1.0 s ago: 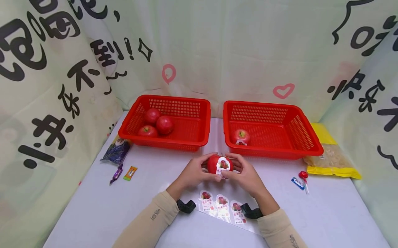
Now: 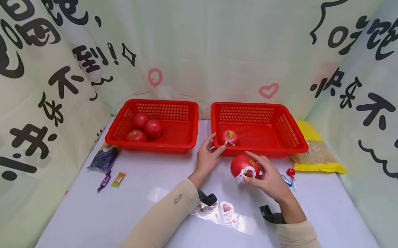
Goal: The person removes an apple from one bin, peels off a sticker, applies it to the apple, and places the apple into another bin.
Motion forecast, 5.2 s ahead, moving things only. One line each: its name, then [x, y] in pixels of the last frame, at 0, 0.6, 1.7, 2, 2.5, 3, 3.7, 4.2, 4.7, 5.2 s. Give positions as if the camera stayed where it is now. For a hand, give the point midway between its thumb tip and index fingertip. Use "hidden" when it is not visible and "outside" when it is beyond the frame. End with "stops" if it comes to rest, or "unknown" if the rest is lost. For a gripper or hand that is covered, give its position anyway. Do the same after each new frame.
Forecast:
red apple: [244, 168] [249, 137] [249, 141] stops
red apple: [154, 128] [154, 128] [154, 128] [154, 128] [154, 128] [154, 128] [154, 128] [154, 128] [154, 130] [165, 130]
right hand: [249, 163] [252, 134] [247, 134] [235, 156] [230, 170] [231, 172] [205, 157] [156, 120] [153, 128] [167, 129]

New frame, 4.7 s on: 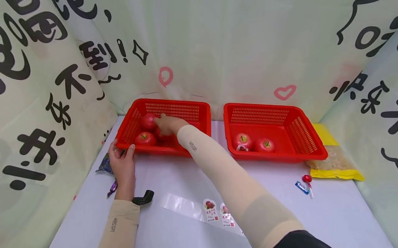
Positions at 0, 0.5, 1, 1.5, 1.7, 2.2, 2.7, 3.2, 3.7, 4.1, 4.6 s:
red apple: [164, 132] [176, 133] [210, 151] [220, 173] stops
white fruit sticker: [211, 210] [211, 210] [211, 210] [211, 210] [211, 210] [211, 210] [211, 210] [211, 210] [211, 210] [217, 208] [224, 213]
left hand: [131, 140] [132, 140] [132, 140] [132, 140] [132, 140] [127, 140] [204, 199] [204, 209] [208, 209] [212, 204] [209, 203]
right hand: [163, 130] [177, 131] [211, 152] [223, 173] [221, 174] [230, 172] [243, 170] [241, 175] [217, 197] [219, 198] [231, 206]

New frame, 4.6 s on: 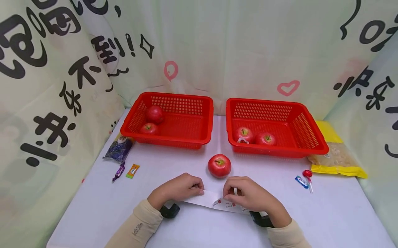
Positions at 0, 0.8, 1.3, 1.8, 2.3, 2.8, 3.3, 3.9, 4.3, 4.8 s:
white fruit sticker: [222, 201] [230, 189] [228, 186] [228, 182] [226, 171] [225, 169] [223, 167] [218, 170] [220, 169] [220, 164]
left hand: [208, 192] [218, 165] [224, 165] [223, 161] stops
right hand: [229, 195] [240, 182] [237, 180] [236, 174] [233, 161] [231, 161] [234, 157] [229, 159] stops

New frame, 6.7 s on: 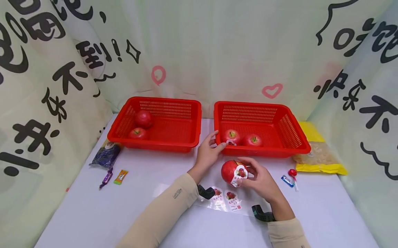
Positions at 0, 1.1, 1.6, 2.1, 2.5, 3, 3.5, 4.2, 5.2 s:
red apple: [233, 172] [274, 139] stops
red apple: [138, 134] [138, 134] [138, 134] [138, 134] [138, 134] [138, 134] [138, 134] [138, 134] [155, 123]
white fruit sticker: [239, 175] [269, 144] stops
left hand: [226, 136] [227, 137] [227, 136] [226, 138] [185, 143] [125, 133] stops
right hand: [242, 168] [272, 140] [256, 138] [230, 169] [229, 171] [230, 171] [216, 161] [147, 131] [160, 127]

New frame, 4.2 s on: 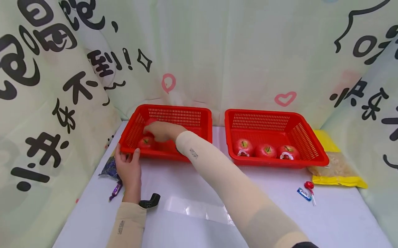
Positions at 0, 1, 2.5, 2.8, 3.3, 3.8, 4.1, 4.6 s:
red apple: [147, 143] [165, 133] [228, 186] stops
white fruit sticker: [231, 210] [231, 210] [231, 210] [231, 210] [231, 210] [229, 214] [229, 214] [238, 204]
clear sticker backing strip: [214, 211] [214, 211] [214, 211] [214, 211] [221, 214] [219, 216] [220, 217] [223, 218]
left hand: [135, 145] [135, 144] [172, 155] [221, 206] [221, 207] [223, 209] [221, 213] [218, 202]
right hand: [156, 139] [170, 136] [233, 198] [234, 204] [232, 204] [233, 205] [236, 206] [250, 196]

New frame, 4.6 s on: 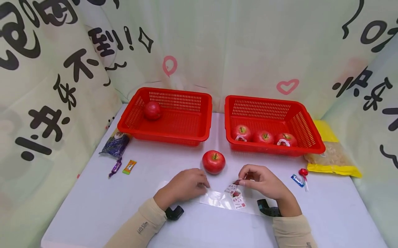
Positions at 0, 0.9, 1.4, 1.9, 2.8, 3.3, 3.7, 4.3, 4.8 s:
red apple: [214, 162] [214, 162] [230, 159] [227, 159] [214, 165] stops
white fruit sticker: [232, 187] [229, 186] [233, 184] [232, 184] [216, 170] [216, 167] [215, 165] [212, 167] [214, 165]
left hand: [213, 185] [222, 160] [231, 161] [230, 160] [214, 157] [215, 157] [214, 156] [216, 156] [217, 157]
right hand: [244, 180] [235, 179] [239, 178] [240, 179] [223, 164] [222, 161] [224, 155] stops

